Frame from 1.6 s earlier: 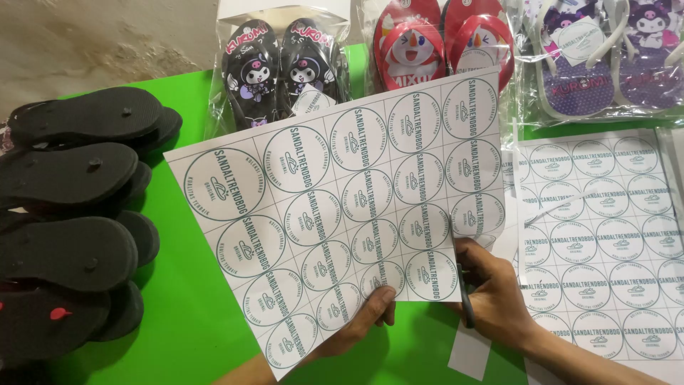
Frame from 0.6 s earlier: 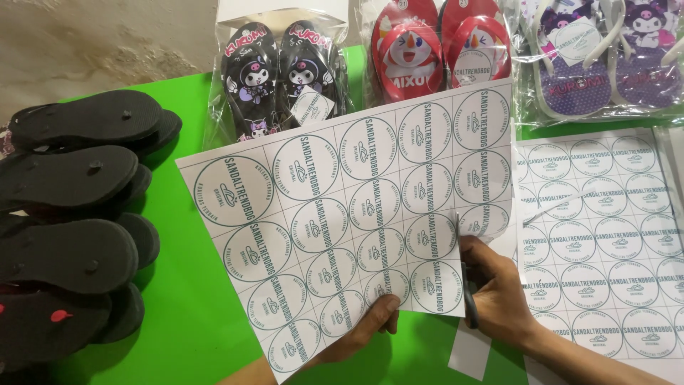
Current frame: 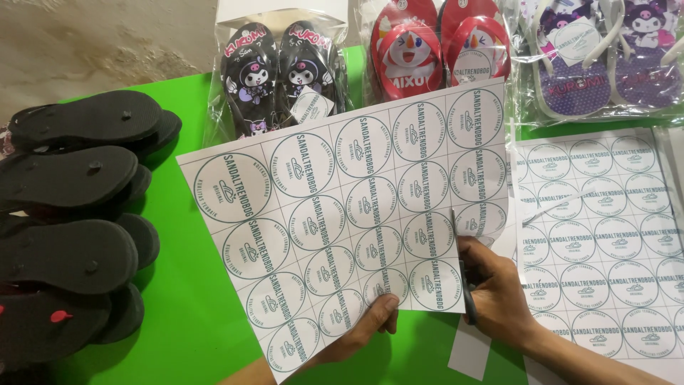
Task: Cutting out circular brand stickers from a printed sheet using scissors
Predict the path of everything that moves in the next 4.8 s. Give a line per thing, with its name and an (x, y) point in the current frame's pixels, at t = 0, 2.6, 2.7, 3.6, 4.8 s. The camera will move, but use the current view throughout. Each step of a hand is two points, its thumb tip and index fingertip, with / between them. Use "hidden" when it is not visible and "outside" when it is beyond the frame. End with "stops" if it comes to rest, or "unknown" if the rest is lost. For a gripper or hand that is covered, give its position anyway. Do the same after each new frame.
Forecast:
printed sticker sheet: (348, 220) hidden hidden (373, 234) (391, 223)
black-handled scissors: (464, 276) (472, 268) (473, 268) (481, 276) (481, 254)
right hand: (428, 284)/(436, 258) (435, 276)/(442, 245) (436, 275)/(442, 245) (442, 272)/(452, 242) (449, 258)/(459, 247)

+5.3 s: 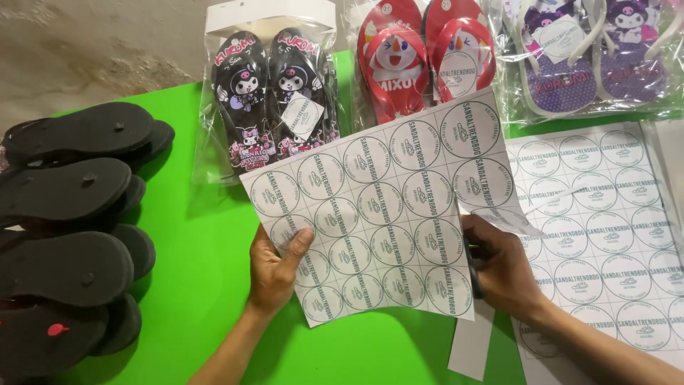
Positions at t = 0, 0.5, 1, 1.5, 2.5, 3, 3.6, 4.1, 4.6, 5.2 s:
printed sticker sheet: (374, 216) (368, 216) (376, 229) (377, 229) (386, 237) (387, 237) (391, 245) (389, 255) stops
black-handled scissors: (470, 259) (470, 258) (474, 258) (474, 258) (478, 250) (478, 248) (483, 254) stops
left hand: (310, 234)/(299, 206) (293, 231)/(298, 245) (297, 240)/(305, 240) (296, 240)/(305, 246) (304, 245)/(312, 244) (305, 245)/(312, 251) (308, 246)/(316, 247) (312, 248)/(320, 255) stops
right hand: (439, 261)/(441, 238) (437, 262)/(438, 234) (444, 257)/(444, 236) (449, 254)/(447, 234) (447, 253)/(454, 237) (446, 256)/(452, 236) (451, 249)/(458, 236) (454, 248)/(461, 233) stops

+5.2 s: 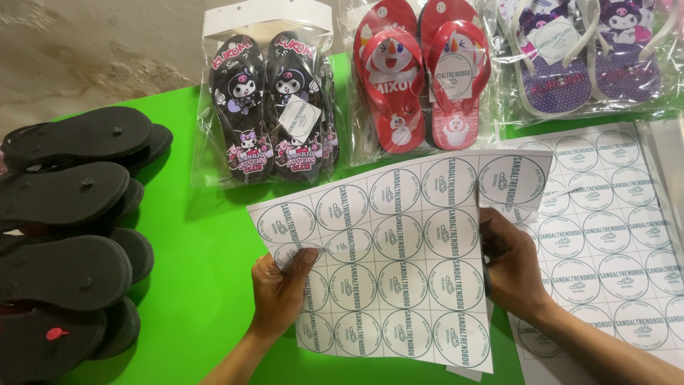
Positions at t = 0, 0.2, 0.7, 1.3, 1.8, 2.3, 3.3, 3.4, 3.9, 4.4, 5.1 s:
printed sticker sheet: (387, 257) (387, 257) (393, 267) (391, 267) (395, 273) (393, 273) (390, 273) (387, 273) (322, 194) (297, 187) (308, 184)
black-handled scissors: (484, 255) (484, 255) (490, 252) (488, 252) (494, 250) (493, 246) (492, 238) (491, 238) (462, 257) (437, 288) (436, 294)
left hand: (312, 251)/(319, 258) (311, 251)/(321, 251) (316, 255)/(326, 248) (315, 255)/(324, 247) (322, 259)/(327, 262) (320, 257)/(328, 253) (320, 256)/(329, 255) (317, 253)/(326, 249) (252, 222)/(263, 235) (231, 223)/(240, 259) (240, 224)/(251, 260)
right hand: (454, 248)/(459, 236) (456, 245)/(459, 234) (454, 249)/(465, 230) (457, 245)/(464, 231) (456, 249)/(471, 230) (454, 247)/(468, 226) (454, 245)/(466, 216) (454, 245)/(466, 222) (440, 273)/(439, 246) (411, 316)/(407, 279) (409, 324)/(405, 283)

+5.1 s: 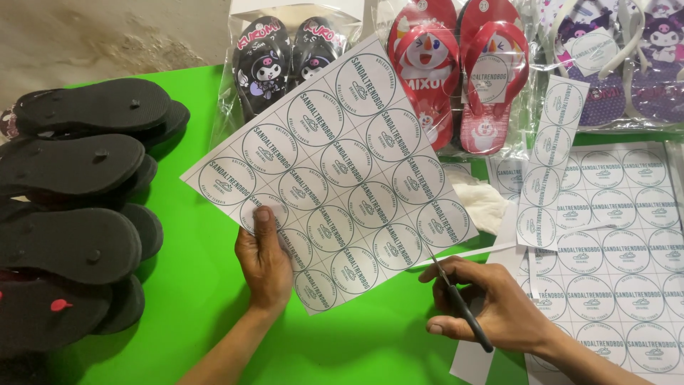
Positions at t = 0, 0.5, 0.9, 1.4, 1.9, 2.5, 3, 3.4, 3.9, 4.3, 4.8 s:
printed sticker sheet: (333, 176) (335, 177) (334, 178) (334, 179) (336, 181) (334, 178) (343, 185) (342, 184) (347, 187) (346, 190) (349, 193)
left hand: (262, 211)/(269, 249) (263, 213)/(270, 252) (264, 212)/(268, 250) (263, 212)/(267, 250) (263, 212)/(277, 241) (262, 211)/(283, 221) (270, 215)/(295, 218) (270, 215)/(292, 222) (293, 217)/(299, 210) (294, 221)/(305, 221) (297, 222)/(307, 221)
right hand: (427, 328)/(423, 286) (428, 330)/(423, 287) (428, 330)/(422, 286) (428, 330)/(422, 286) (427, 329)/(421, 286) (426, 321)/(423, 285) (425, 323)/(422, 283) (425, 319)/(425, 285) (425, 319)/(443, 295) stops

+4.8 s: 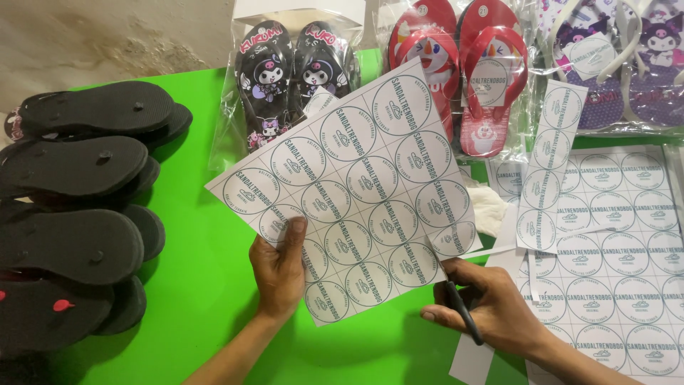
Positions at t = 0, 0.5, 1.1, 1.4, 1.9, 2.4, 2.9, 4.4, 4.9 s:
printed sticker sheet: (351, 195) (352, 199) (361, 208) (361, 208) (365, 210) (365, 210) (367, 211) (380, 223) (381, 227)
left hand: (299, 223)/(309, 222) (304, 224)/(313, 222) (312, 226)/(319, 219) (311, 225)/(319, 218) (315, 225)/(319, 212) (313, 229)/(324, 238) (315, 230)/(323, 221) (325, 238)/(331, 258) (328, 239)/(335, 250)
right hand: (424, 315)/(444, 298) (426, 307)/(438, 290) (426, 308)/(429, 280) (428, 303)/(431, 283) (430, 306)/(428, 270) stops

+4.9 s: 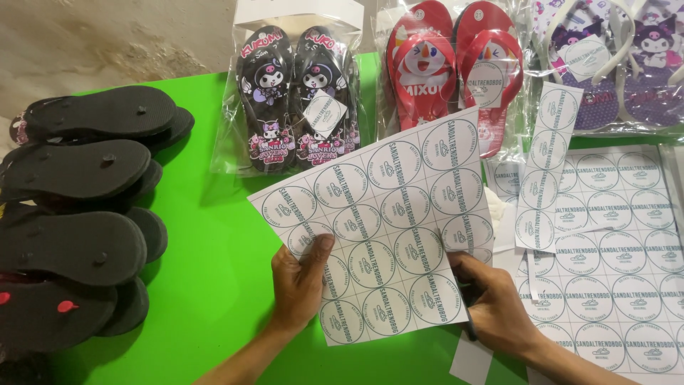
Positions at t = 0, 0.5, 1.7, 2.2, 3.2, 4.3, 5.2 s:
printed sticker sheet: (381, 227) (385, 235) (392, 247) (391, 247) (399, 252) (406, 262) (406, 258)
black-handled scissors: (464, 299) (466, 299) (468, 299) (468, 299) (471, 300) (473, 288) (473, 287)
left hand: (328, 239)/(335, 249) (334, 243)/(327, 275) (343, 249)/(336, 281) (341, 247)/(349, 261) (348, 252)/(360, 244) (356, 257)/(365, 248) (354, 253)/(344, 286)
right hand: (426, 305)/(428, 270) (427, 307)/(432, 269) (433, 297)/(438, 272) (433, 297)/(437, 270) (434, 297)/(439, 262) (440, 291)/(445, 263) (438, 293)/(445, 264)

